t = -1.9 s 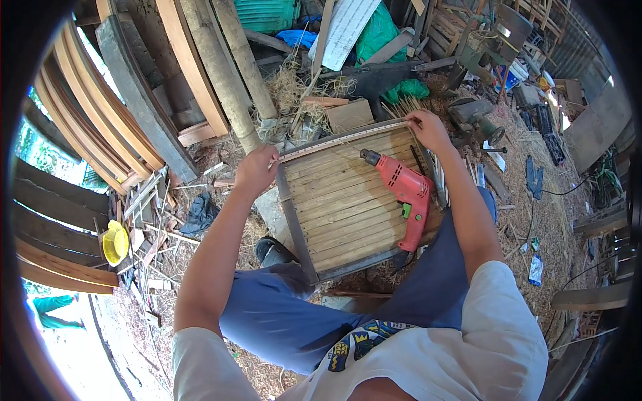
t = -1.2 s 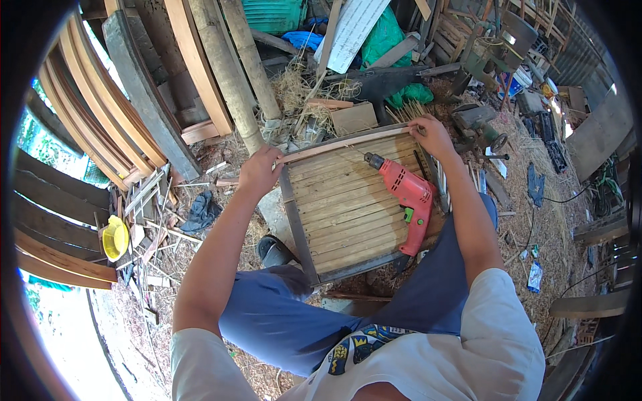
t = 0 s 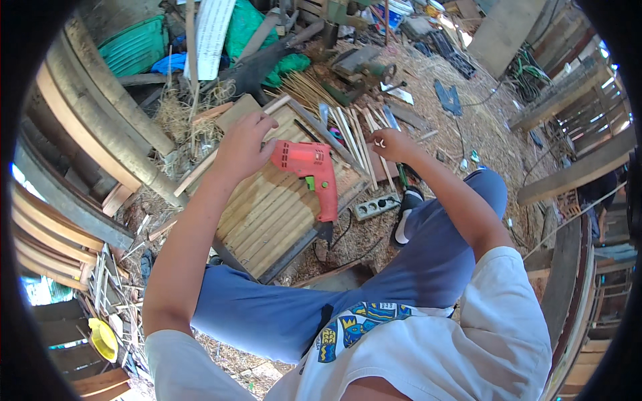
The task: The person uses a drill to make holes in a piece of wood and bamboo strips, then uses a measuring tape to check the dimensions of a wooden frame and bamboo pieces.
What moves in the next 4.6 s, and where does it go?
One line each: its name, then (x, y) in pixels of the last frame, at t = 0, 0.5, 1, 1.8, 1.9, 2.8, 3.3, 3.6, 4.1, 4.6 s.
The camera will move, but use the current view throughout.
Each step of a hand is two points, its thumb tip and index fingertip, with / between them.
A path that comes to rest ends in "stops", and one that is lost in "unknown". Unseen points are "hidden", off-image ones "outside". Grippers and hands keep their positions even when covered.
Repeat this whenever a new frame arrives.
left hand: (270, 136)/(271, 123) (307, 163)/(318, 145) (331, 177)/(344, 144) (339, 177)/(347, 146) unknown
right hand: (373, 144)/(372, 136) (401, 182)/(400, 176) (399, 179)/(400, 176) (371, 182)/(373, 176) (372, 182)/(375, 176) (381, 174)/(383, 172) (381, 172)/(385, 172) (381, 173)/(386, 169) (378, 176)/(381, 173) (367, 180)/(371, 175)

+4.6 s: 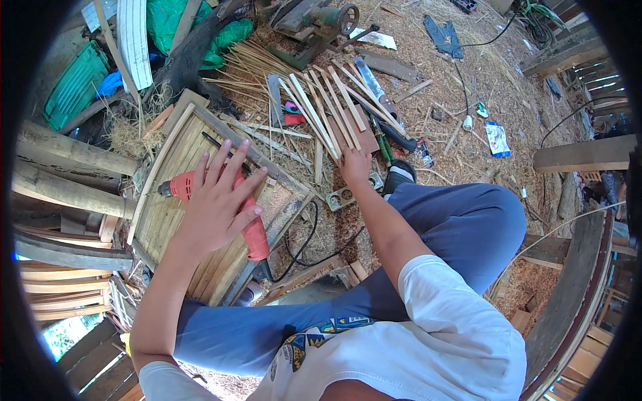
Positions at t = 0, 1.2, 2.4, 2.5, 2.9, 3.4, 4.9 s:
red electric drill: (228, 193) (228, 193) (228, 193) (228, 193) (226, 190) (228, 189) outside
thin light brown wooden strip: (336, 110) (337, 114) (163, 236) (151, 238) (145, 226) (137, 229) (223, 234)
left hand: (260, 205)/(262, 166) (260, 202)/(264, 165) (168, 242)/(159, 227) (153, 244)/(147, 231) (139, 236)/(141, 226) (135, 228)/(135, 216) (215, 240)/(210, 235)
right hand: (341, 156)/(347, 150) (349, 143)/(355, 140) (221, 173)/(198, 148) (221, 162)/(208, 121) (257, 209)/(269, 178) (251, 214)/(262, 179) (342, 27)/(301, 11)

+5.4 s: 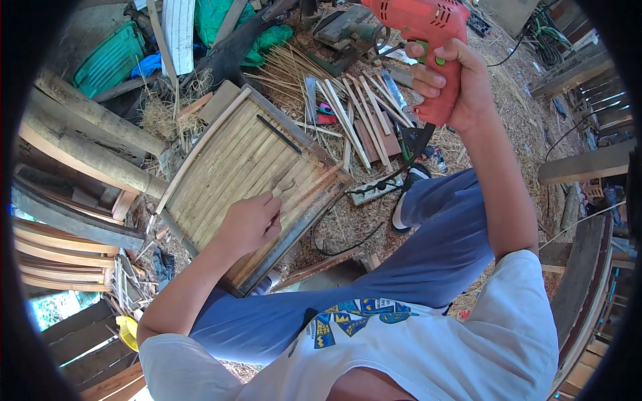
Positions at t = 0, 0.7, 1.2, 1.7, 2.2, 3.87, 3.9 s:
red electric drill: (426, 22) (398, 30) (384, 54) (354, 107) (372, 140) (366, 175) (365, 176)
thin light brown wooden strip: (283, 211) (277, 219) (274, 220) (270, 231) (279, 236) (285, 233) (285, 233)
left hand: (274, 221)/(271, 211) (268, 230)/(263, 222) (294, 213)/(286, 198) (317, 193)/(311, 186) (318, 196)/(313, 188) (327, 188)/(321, 185) (328, 188)/(321, 184)
right hand: (439, 50)/(411, 31) (417, 56)/(390, 42) (406, 99)/(388, 83) (428, 155)/(385, 106) (440, 168)/(419, 132) (404, 139)/(396, 135) (404, 139)/(396, 136)

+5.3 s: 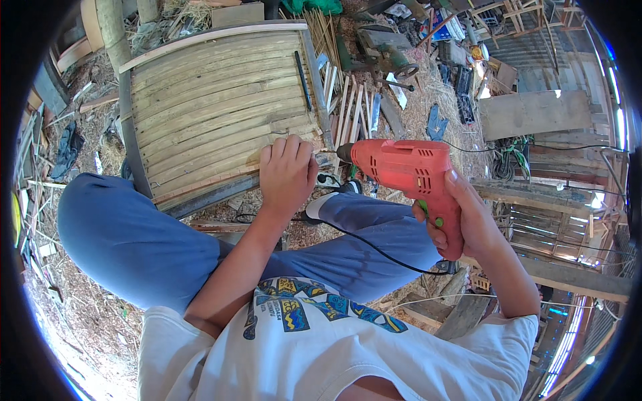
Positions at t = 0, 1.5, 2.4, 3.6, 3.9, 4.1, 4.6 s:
left hand: (309, 156)/(307, 150) (297, 166)/(309, 150) stops
right hand: (446, 169)/(418, 163) (445, 164)/(416, 154) (433, 182)/(413, 174) (412, 209)/(413, 174) stops

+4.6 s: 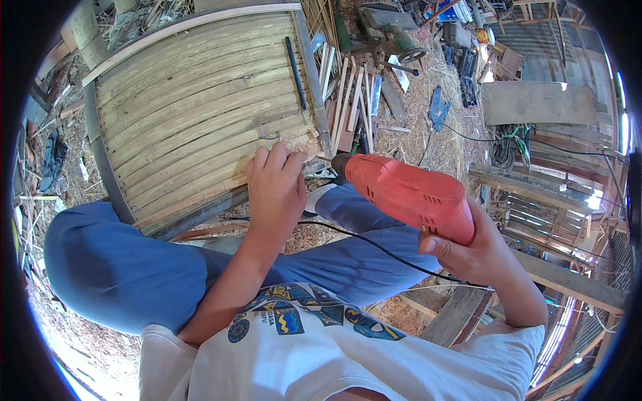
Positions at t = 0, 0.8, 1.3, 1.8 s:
right hand: (418, 244)/(423, 189) (421, 240)/(425, 188) (425, 232)/(423, 193) (431, 223)/(427, 193)

